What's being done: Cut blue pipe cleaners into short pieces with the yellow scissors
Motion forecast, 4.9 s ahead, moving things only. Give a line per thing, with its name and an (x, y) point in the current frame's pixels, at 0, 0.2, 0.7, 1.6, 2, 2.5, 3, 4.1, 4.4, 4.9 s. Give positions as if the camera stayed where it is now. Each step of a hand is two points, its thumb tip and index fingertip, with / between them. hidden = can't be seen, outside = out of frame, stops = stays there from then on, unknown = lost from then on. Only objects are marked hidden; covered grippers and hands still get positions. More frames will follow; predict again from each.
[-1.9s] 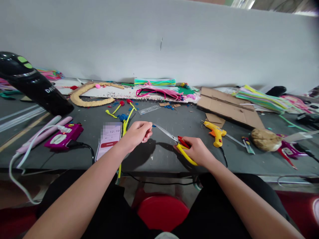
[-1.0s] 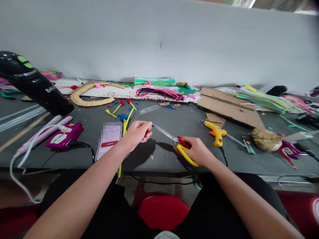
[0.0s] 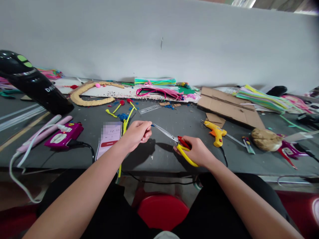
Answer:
yellow and red scissors: (176, 139) (176, 140) (176, 140) (176, 140) (176, 140) (178, 139) (179, 136) (183, 135) (181, 137) (180, 137)
short blue pipe cleaner piece: (153, 125) (153, 125) (153, 125) (153, 124) (153, 125) (153, 125) (135, 128) (122, 116) hidden hidden
short blue pipe cleaner piece: hidden hidden hidden hidden hidden hidden (138, 136) (138, 136) (139, 136) (144, 124)
left hand: (153, 124)/(146, 131) (153, 124)/(145, 131) (153, 124)/(146, 132) (153, 124)/(146, 131) (154, 124)/(147, 131) (154, 124)/(147, 132) (136, 129)/(125, 133) (131, 119)/(130, 120) (141, 136)/(136, 135) (145, 124)/(143, 125)
right hand: (176, 150)/(186, 150) (176, 150)/(186, 149) (179, 148)/(186, 149) (176, 149)/(186, 150) (177, 147)/(186, 150) (176, 148)/(186, 150) (177, 146)/(188, 148) (187, 144)/(190, 144) (186, 145)/(189, 144) (184, 145)/(187, 145)

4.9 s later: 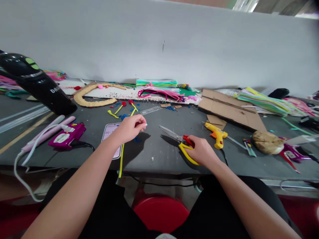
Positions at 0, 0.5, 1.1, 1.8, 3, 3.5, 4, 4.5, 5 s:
yellow and red scissors: (180, 139) (178, 138) (178, 136) (174, 139) (173, 139) (174, 138) stops
short blue pipe cleaner piece: (146, 125) (151, 124) stops
right hand: (185, 147)/(188, 146) (176, 148)/(186, 149) (176, 145)/(184, 145) (174, 147)/(181, 146) (173, 146)/(178, 144) (174, 145)/(179, 144) (177, 145)/(182, 145) stops

